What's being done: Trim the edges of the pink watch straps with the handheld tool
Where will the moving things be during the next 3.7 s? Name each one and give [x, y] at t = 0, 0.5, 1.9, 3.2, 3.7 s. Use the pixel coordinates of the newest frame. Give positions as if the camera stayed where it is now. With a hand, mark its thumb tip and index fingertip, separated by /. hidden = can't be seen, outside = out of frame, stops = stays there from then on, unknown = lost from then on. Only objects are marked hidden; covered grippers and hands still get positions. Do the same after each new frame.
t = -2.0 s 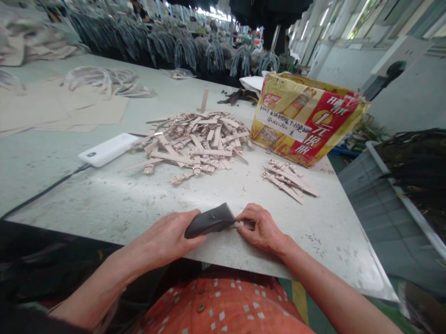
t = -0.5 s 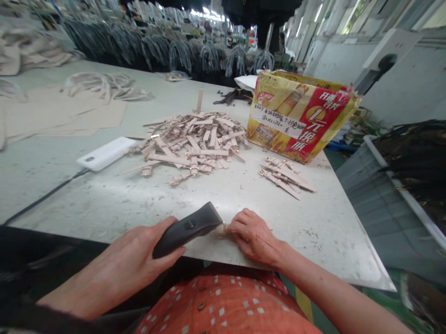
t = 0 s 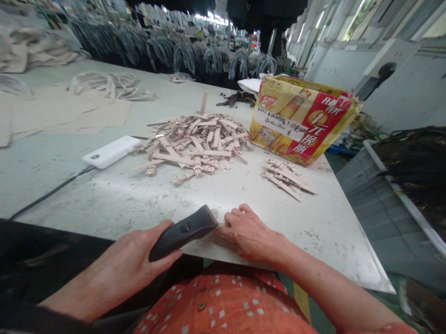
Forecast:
black handheld electric trimmer: [184, 232] [192, 235] [211, 221] [203, 225] [201, 231]
pink strap with buckle: [224, 228] [233, 225] [241, 223] [235, 219] [239, 224]
left hand: [179, 250]/[172, 249] [186, 251]/[185, 251] [202, 237]/[201, 233] [196, 243]/[194, 236] [191, 245]/[190, 244]
right hand: [230, 236]/[214, 232] [239, 233]/[229, 227] [236, 233]/[228, 208] [235, 228]/[228, 209] [236, 233]/[228, 215]

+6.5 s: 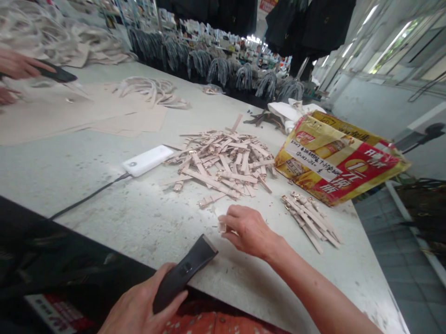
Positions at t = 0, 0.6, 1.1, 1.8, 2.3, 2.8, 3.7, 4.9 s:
black handheld electric trimmer: [185, 271] [191, 271] [192, 275] [199, 263] [215, 262] [219, 247] [194, 279] [200, 264]
pink strap with buckle: [224, 225] [233, 247] [232, 250] [234, 248] [246, 251] [246, 244] [234, 257] [238, 252]
left hand: [180, 286]/[181, 283] [186, 287]/[186, 283] [186, 289]/[188, 283] [190, 278]/[188, 278] [204, 275]/[202, 278] [207, 260]/[205, 257] [183, 297]/[181, 299] [193, 281]/[188, 282]
right hand: [221, 233]/[220, 233] [228, 248]/[224, 247] [225, 252]/[216, 244] [232, 254]/[227, 246] [237, 256]/[231, 226] [236, 254]/[234, 225] [235, 262]/[226, 261] [234, 243]/[230, 245]

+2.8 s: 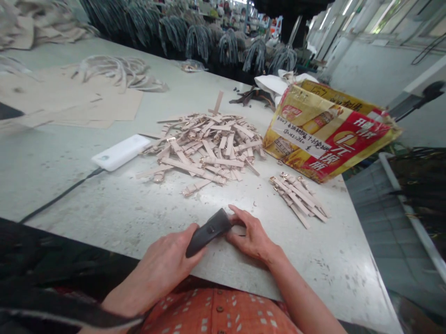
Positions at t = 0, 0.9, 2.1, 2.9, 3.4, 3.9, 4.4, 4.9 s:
black handheld electric trimmer: [208, 232] [184, 263] [190, 250] [195, 251] [193, 249] [194, 249] [196, 249] [203, 246]
pink strap with buckle: [236, 227] [224, 240] [227, 235] [231, 240] [234, 239] [231, 238] [237, 240] [238, 242]
left hand: [195, 246]/[194, 243] [173, 281]/[173, 282] [182, 266]/[179, 267] [183, 267]/[181, 268] [185, 264]/[183, 267] [185, 264]/[184, 264] [186, 264]/[184, 264] [191, 258]/[190, 260]
right hand: [227, 237]/[223, 211] [224, 245]/[216, 244] [223, 227]/[219, 230] [226, 244]/[223, 241] [225, 236]/[223, 242] [228, 233]/[231, 237] [228, 244]/[229, 240] [234, 248]/[233, 242]

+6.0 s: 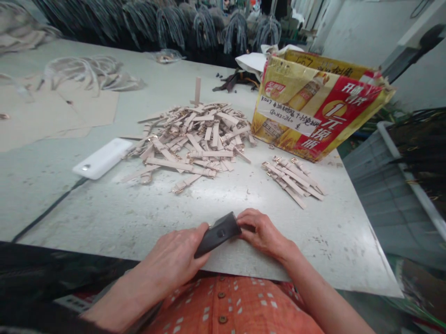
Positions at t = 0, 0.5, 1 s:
black handheld electric trimmer: [217, 235] [207, 242] [185, 228]
pink strap with buckle: [245, 229] [241, 230] [230, 229]
left hand: [203, 249]/[204, 245] [194, 258]/[194, 256] [179, 244]/[175, 242]

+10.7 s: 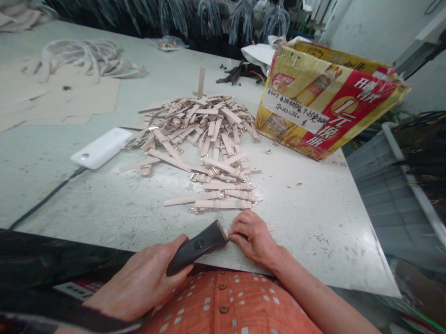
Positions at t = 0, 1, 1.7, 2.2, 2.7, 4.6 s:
pink strap with buckle: [233, 233] [235, 233] [236, 231] [237, 231] [234, 237] [234, 242]
left hand: [189, 263]/[187, 265] [183, 266]/[182, 266] [186, 261]/[185, 262] [187, 255]/[185, 255] [185, 265]/[183, 266] unknown
right hand: [226, 235]/[227, 241] [232, 238]/[225, 229] [230, 235]/[230, 231] [233, 237]/[230, 231] [232, 239]/[229, 240] [236, 244]/[236, 250]

